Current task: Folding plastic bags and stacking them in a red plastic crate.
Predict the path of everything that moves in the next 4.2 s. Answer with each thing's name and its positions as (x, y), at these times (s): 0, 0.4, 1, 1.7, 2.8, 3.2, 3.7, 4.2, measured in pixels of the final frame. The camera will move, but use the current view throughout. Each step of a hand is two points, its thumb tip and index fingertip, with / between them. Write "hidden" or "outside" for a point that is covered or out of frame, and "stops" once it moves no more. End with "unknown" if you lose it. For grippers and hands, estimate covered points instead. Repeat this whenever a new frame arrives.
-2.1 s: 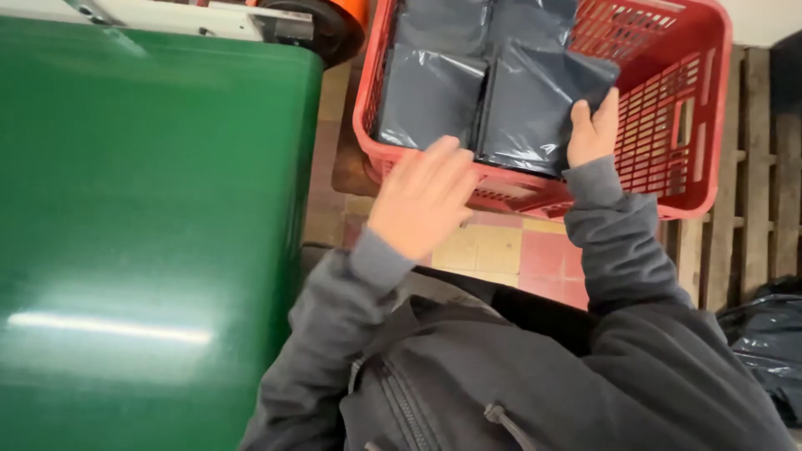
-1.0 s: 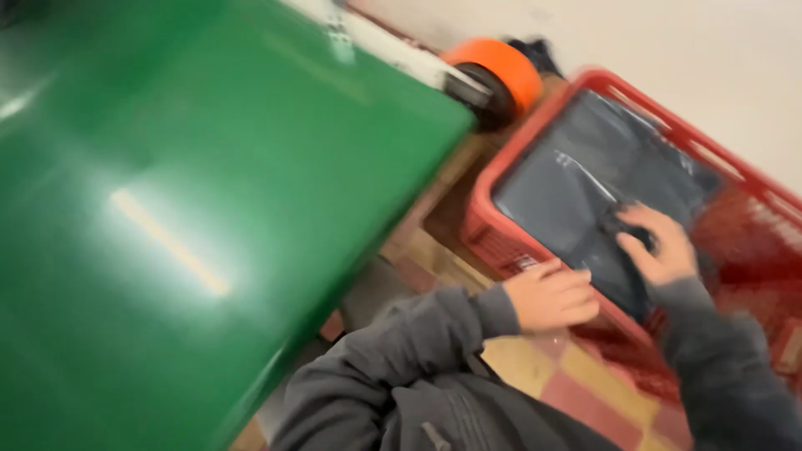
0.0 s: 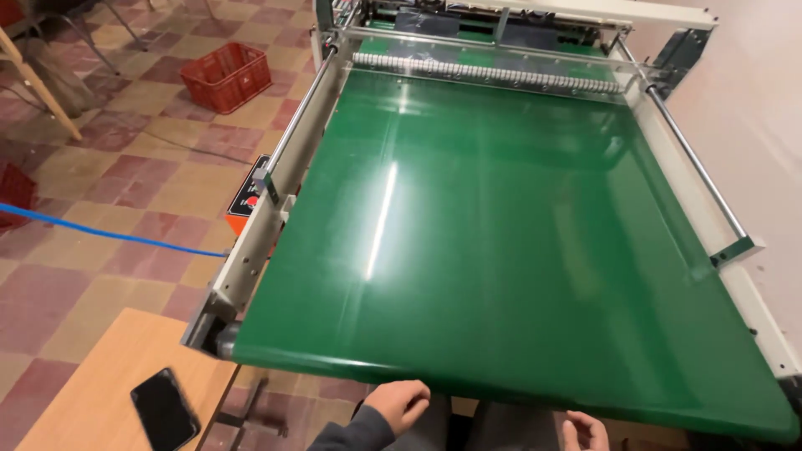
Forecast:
dark gray plastic bag: (529, 35) (529, 35) (529, 35) (529, 35) (557, 326) (546, 323) (565, 338) (578, 349)
left hand: (423, 405)/(423, 401) (419, 379)/(423, 376) (484, 413)/(487, 398) (558, 411)/(576, 365) (496, 293)/(482, 293) (497, 287)/(478, 270) (455, 287)/(492, 309) (551, 350)/(557, 326)
right hand: (567, 424)/(572, 414) (604, 415)/(625, 415) (602, 424)/(612, 420) (611, 446)/(626, 429) (603, 323)/(621, 323) (581, 309)/(591, 291) (606, 353)/(602, 341) (537, 348)/(553, 319)

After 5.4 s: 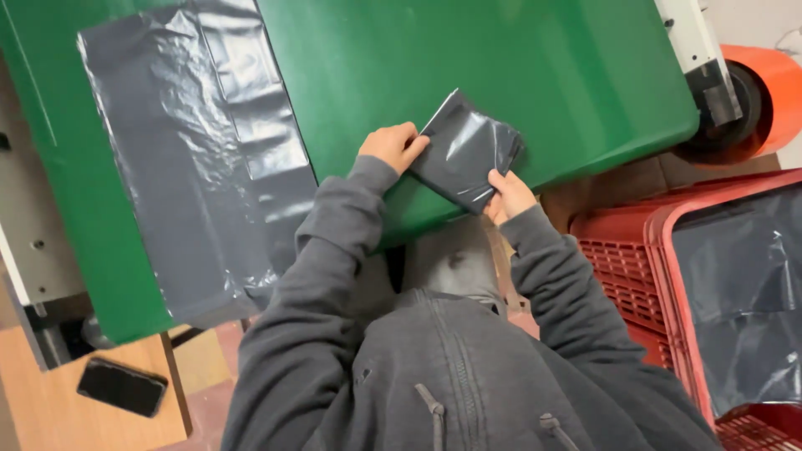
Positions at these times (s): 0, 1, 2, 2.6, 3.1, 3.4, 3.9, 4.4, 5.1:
dark gray plastic bag: (465, 152) (448, 149) stops
dark gray plastic bag: (200, 160) (184, 183) (227, 119) (202, 130) (207, 116) (231, 119) (237, 148) (221, 179) (271, 166)
left hand: (427, 142)/(409, 148) (168, 333)/(171, 337) (136, 131)/(105, 113) (188, 244)/(166, 221) (191, 222)/(168, 224) (268, 155)/(232, 111) (83, 133)/(181, 129) (196, 253)/(166, 227) (211, 156)/(217, 177)
right hand: (490, 169)/(490, 164) (323, 281)/(323, 264) (246, 54)/outside (297, 140)/(332, 115) (322, 149)/(335, 107) (260, 60)/outside (251, 78)/(242, 64) (297, 186)/(275, 172) (305, 175)/(302, 168)

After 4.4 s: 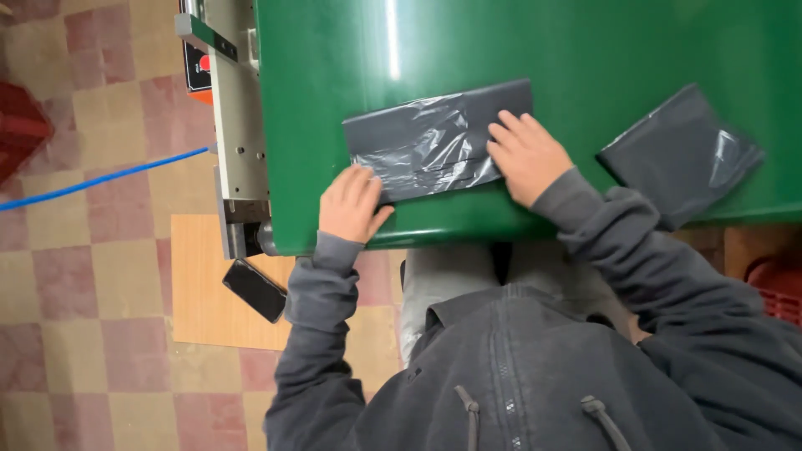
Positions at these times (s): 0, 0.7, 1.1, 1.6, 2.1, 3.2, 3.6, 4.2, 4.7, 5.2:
dark gray plastic bag: (680, 155) (680, 155) (680, 155) (662, 185) (651, 166) outside outside hidden hidden hidden
dark gray plastic bag: (439, 140) (464, 135) (518, 166) (680, 165) (659, 157) outside outside hidden hidden hidden
left hand: (397, 205)/(380, 176) (420, 117)/(413, 138) (500, 171)/(481, 164) (650, 123)/(617, 125) (649, 134)/(630, 123) outside outside (527, 257)/(529, 243) (400, 190)/(392, 189) (413, 201)/(404, 214)
right hand: (506, 159)/(489, 141) (493, 149)/(489, 142) (527, 181)/(555, 156) (707, 188)/(773, 170) (683, 170)/(739, 134) outside outside (693, 302)/(698, 294) (597, 204)/(620, 180) (625, 181)/(645, 166)

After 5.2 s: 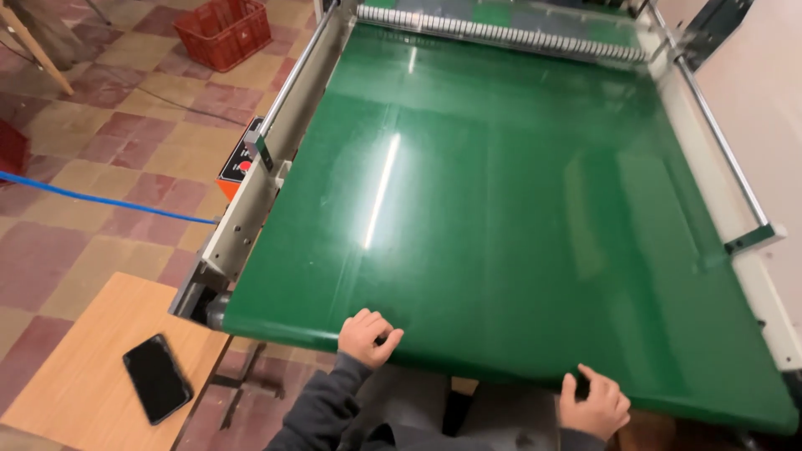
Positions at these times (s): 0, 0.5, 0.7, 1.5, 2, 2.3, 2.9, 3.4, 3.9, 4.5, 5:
dark gray plastic bag: (583, 30) (583, 30) (583, 30) (583, 30) (583, 30) (603, 276) (609, 252) (577, 275) (560, 260) (554, 257) (558, 278)
left hand: (398, 329)/(385, 339) (409, 366)/(402, 374) (418, 371)/(412, 377) (485, 365)/(467, 328) (554, 370)/(537, 317) (589, 374)/(594, 325) (550, 327)/(553, 322) (516, 246)/(514, 240) (508, 229)/(494, 227) (513, 207)/(534, 242) (496, 246)/(481, 237)
right hand: (570, 378)/(585, 368) (581, 391)/(593, 382) (587, 394)/(601, 384) (593, 404)/(601, 405) (628, 398)/(628, 393) (654, 345)/(700, 356) (694, 330)/(696, 304) (660, 309)/(678, 322) (614, 248)/(626, 251) (597, 237)/(602, 228) (611, 318)/(607, 315)

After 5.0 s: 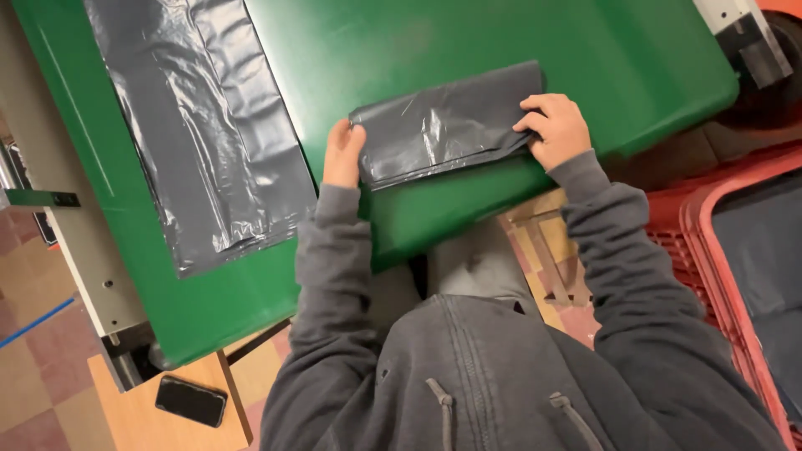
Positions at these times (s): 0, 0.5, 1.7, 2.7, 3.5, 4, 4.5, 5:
dark gray plastic bag: (449, 125) (465, 148) (458, 166) (461, 172) stops
dark gray plastic bag: (200, 119) (200, 119) (216, 168) (210, 137) (309, 162) (312, 180) (305, 211) (288, 216)
left hand: (364, 128)/(347, 120) (438, 211)/(416, 208) (319, 227)/(282, 190) (188, 297)/(179, 285) (180, 177)/(175, 178) (194, 196)/(171, 193) (156, 247)/(204, 233) (218, 316)/(211, 309)
right hand: (529, 129)/(522, 130) (441, 210)/(434, 193) (417, 183)/(413, 144) (258, 253)/(252, 208) (295, 103)/(309, 98) (290, 125)/(295, 107) (317, 227)/(306, 229) (333, 246)/(312, 237)

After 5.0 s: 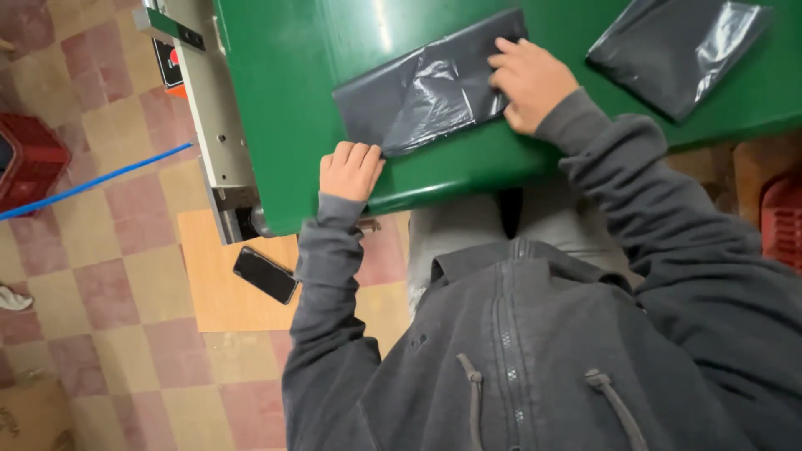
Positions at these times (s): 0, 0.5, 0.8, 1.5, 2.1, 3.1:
dark gray plastic bag: (679, 48) (679, 48) (679, 48) (639, 50) (612, 59) outside
dark gray plastic bag: (429, 88) (478, 86) (485, 90) (678, 34) (644, 48) outside
left hand: (377, 157)/(375, 145) (393, 57)/(436, 97) (444, 75)/(424, 86) outside (624, 28)/(604, 2) outside
right hand: (513, 97)/(496, 81) (492, 141)/(483, 128) (509, 114)/(506, 103) (723, 41)/(795, 18) (673, 63)/(740, 22) outside

